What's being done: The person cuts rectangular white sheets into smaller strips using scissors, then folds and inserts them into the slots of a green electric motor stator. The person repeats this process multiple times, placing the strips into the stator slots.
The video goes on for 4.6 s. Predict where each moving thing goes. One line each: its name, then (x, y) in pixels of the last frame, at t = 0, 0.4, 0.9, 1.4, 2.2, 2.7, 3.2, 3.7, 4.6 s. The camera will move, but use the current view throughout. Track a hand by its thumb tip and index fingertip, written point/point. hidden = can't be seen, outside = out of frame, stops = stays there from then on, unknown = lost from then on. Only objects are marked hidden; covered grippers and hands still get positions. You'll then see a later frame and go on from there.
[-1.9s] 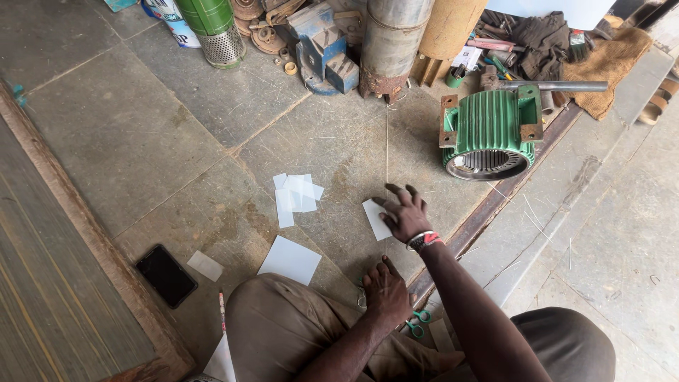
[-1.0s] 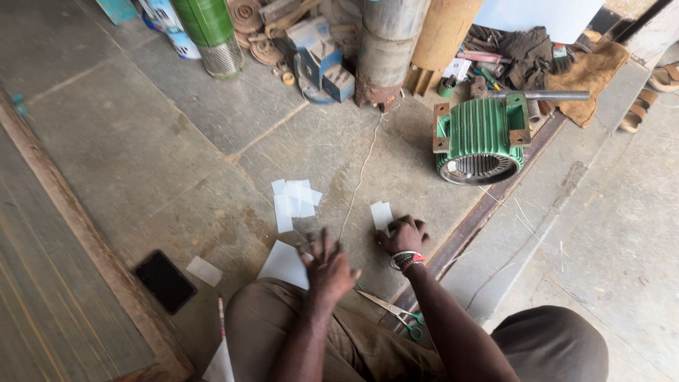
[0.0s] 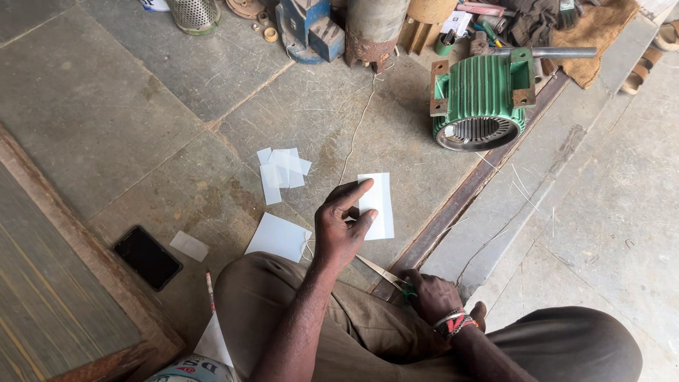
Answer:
green-handled scissors: (393, 278) (401, 288) (425, 270) (423, 269) (422, 265) (421, 268) (425, 265) (432, 260) (435, 257)
white insulation sheet: (377, 206) (378, 202) (387, 166) (398, 179) (405, 184) (405, 187) (412, 192) (421, 198) (428, 208)
white rectangular strip: (370, 206) (368, 201) (375, 155) (385, 155) (391, 158) (393, 161) (398, 163) (408, 168) (424, 175)
left hand: (374, 211)/(370, 179) (375, 209)/(373, 189) (386, 179)/(374, 144) (400, 205)/(389, 153) (406, 210)/(395, 158) (409, 216)/(398, 162) (417, 221)/(408, 165) (425, 232)/(418, 174) (431, 238)/(428, 184)
right hand: (414, 292)/(408, 273) (421, 308)/(420, 300) (423, 323)/(420, 299) (428, 331)/(430, 292) (420, 325)/(418, 301) (413, 324)/(419, 305) (418, 318)/(424, 302) (423, 313)/(430, 297) (421, 307)/(427, 288)

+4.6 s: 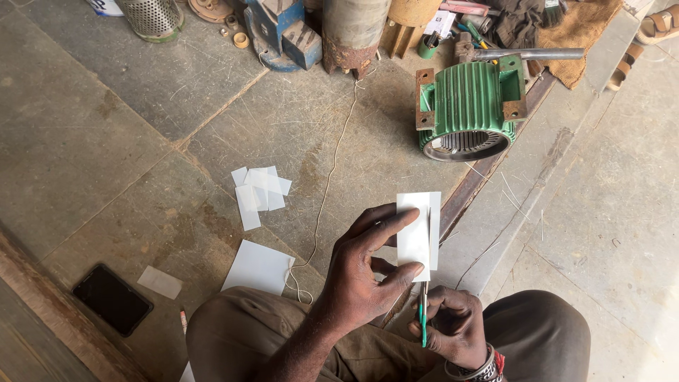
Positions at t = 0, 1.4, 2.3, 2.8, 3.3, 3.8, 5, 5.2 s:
green-handled scissors: (425, 284) (398, 260) (391, 299) (391, 305) stops
white insulation sheet: (417, 236) hidden hidden hidden (370, 245) (370, 245) hidden hidden
white rectangular strip: (413, 237) (348, 233) (348, 233) (348, 233) (348, 233) (364, 201) (365, 190) (366, 192)
long white string: (328, 183) (332, 164) (335, 162) (352, 158) (352, 165) (358, 164) stops
left hand: (421, 269)/(416, 211) (330, 196)/(318, 191) (331, 207)/(324, 198) (355, 201)/(341, 186) (378, 246)/(340, 217) (388, 253)/(351, 222) (345, 218)/(341, 219) (344, 218)/(335, 217)
right hand: (413, 331)/(418, 310) (390, 282)/(392, 255) (390, 247)/(395, 236) (355, 193)/(364, 188) (357, 186)/(360, 173) (364, 189)/(376, 161) (356, 218)/(359, 181) (355, 222)/(359, 184)

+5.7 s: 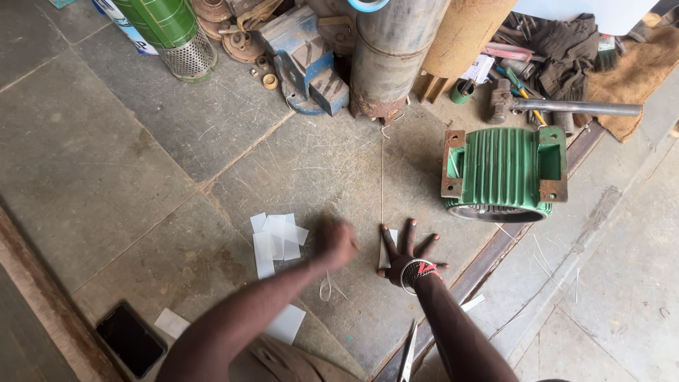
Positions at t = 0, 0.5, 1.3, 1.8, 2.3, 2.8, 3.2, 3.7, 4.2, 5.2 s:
green motor stator: (502, 173) (502, 173) (502, 173) (502, 173) (502, 173) (502, 173) (502, 173) (489, 165) (475, 163) (441, 207)
white insulation sheet: hidden hidden (344, 281) (401, 376) outside outside outside (652, 326) (604, 295) (604, 316)
white rectangular strip: (388, 247) (388, 243) (363, 260) (340, 277) stops
long white string: (382, 215) (298, 146) stops
left hand: (361, 235)/(351, 232) (331, 194)/(322, 162) (340, 237)/(334, 222) (367, 287)/(376, 283) (385, 300)/(394, 297) (366, 301)/(380, 303) (373, 304)/(385, 296) (445, 145)/(406, 124) (414, 160)/(403, 138) (428, 247)/(420, 177)
right hand: (374, 272)/(380, 228) (374, 266)/(378, 222) (350, 276)/(368, 230) (383, 313)/(389, 267) (385, 318)/(394, 289) (380, 329)/(382, 296) (385, 321)/(387, 300) (561, 268)/(560, 261) (526, 249)/(529, 242) (531, 253)/(533, 244)

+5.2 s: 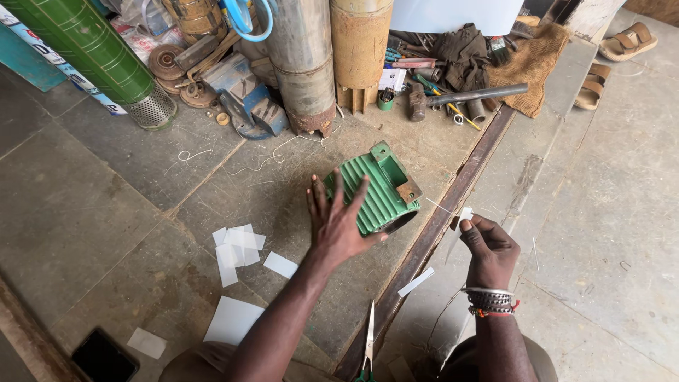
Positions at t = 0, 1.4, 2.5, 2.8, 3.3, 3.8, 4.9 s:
green motor stator: (369, 193) (368, 169) (372, 169) (374, 170) (375, 172) (375, 171) (384, 172)
white insulation sheet: (459, 230) (436, 247) (397, 225) (386, 214) (389, 214) (387, 222) (394, 209)
left hand: (382, 240)/(360, 178) (358, 171)/(367, 133) (366, 174)/(368, 135) (367, 175)/(371, 136) (368, 175)/(373, 136) (371, 176)/(377, 137) (383, 175)/(382, 135)
right hand: (467, 225)/(469, 218) (438, 243)/(442, 236) (393, 224)/(401, 221) (382, 215)/(394, 212) (383, 211)/(388, 211) (381, 226)/(388, 223) (398, 215)/(401, 218)

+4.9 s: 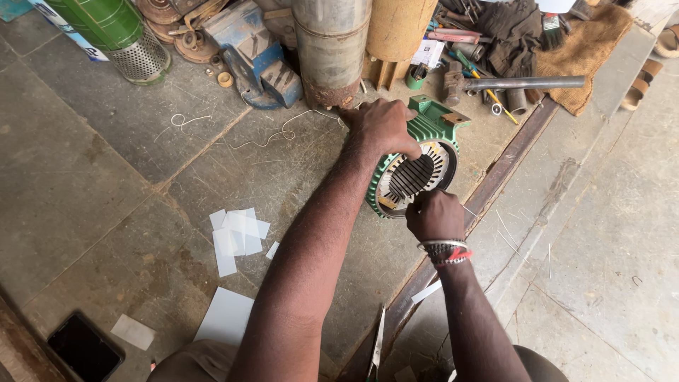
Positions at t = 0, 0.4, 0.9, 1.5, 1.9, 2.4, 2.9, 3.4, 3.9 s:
white insulation sheet: (411, 199) (408, 201) (404, 204) (400, 207) (403, 203) (402, 202) (399, 201) (388, 200) (388, 200)
left hand: (408, 163)/(410, 115) (403, 162)/(413, 119) (403, 160)/(413, 118) (400, 163)/(411, 119) (401, 164)/(413, 119) (398, 162)/(409, 119) (396, 164)/(408, 120) (393, 162)/(408, 121) (405, 169)/(417, 122)
right hand: (414, 205)/(416, 209) (398, 203)/(401, 207) (402, 208)/(405, 214) (397, 208)/(398, 210) (400, 237)/(400, 210) (398, 242)/(398, 207) (391, 240)/(397, 205) (390, 184)/(392, 192) (385, 188)/(392, 189)

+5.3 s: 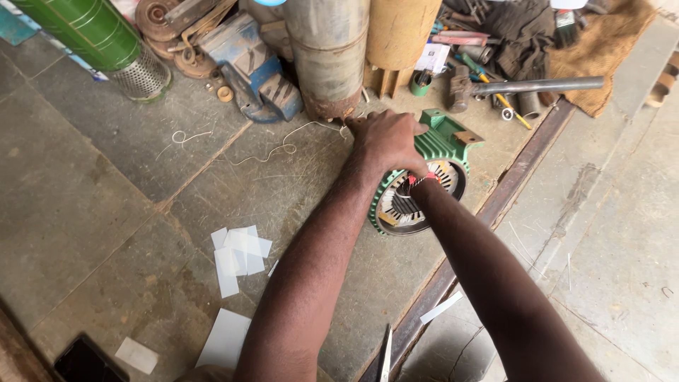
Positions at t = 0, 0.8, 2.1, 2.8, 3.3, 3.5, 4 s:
right hand: (390, 172)/(395, 175) (397, 191)/(402, 195) (399, 182)/(399, 181) (400, 182)/(400, 178) (312, 300)/(307, 283) (344, 297)/(336, 271) (213, 278)/(200, 251)

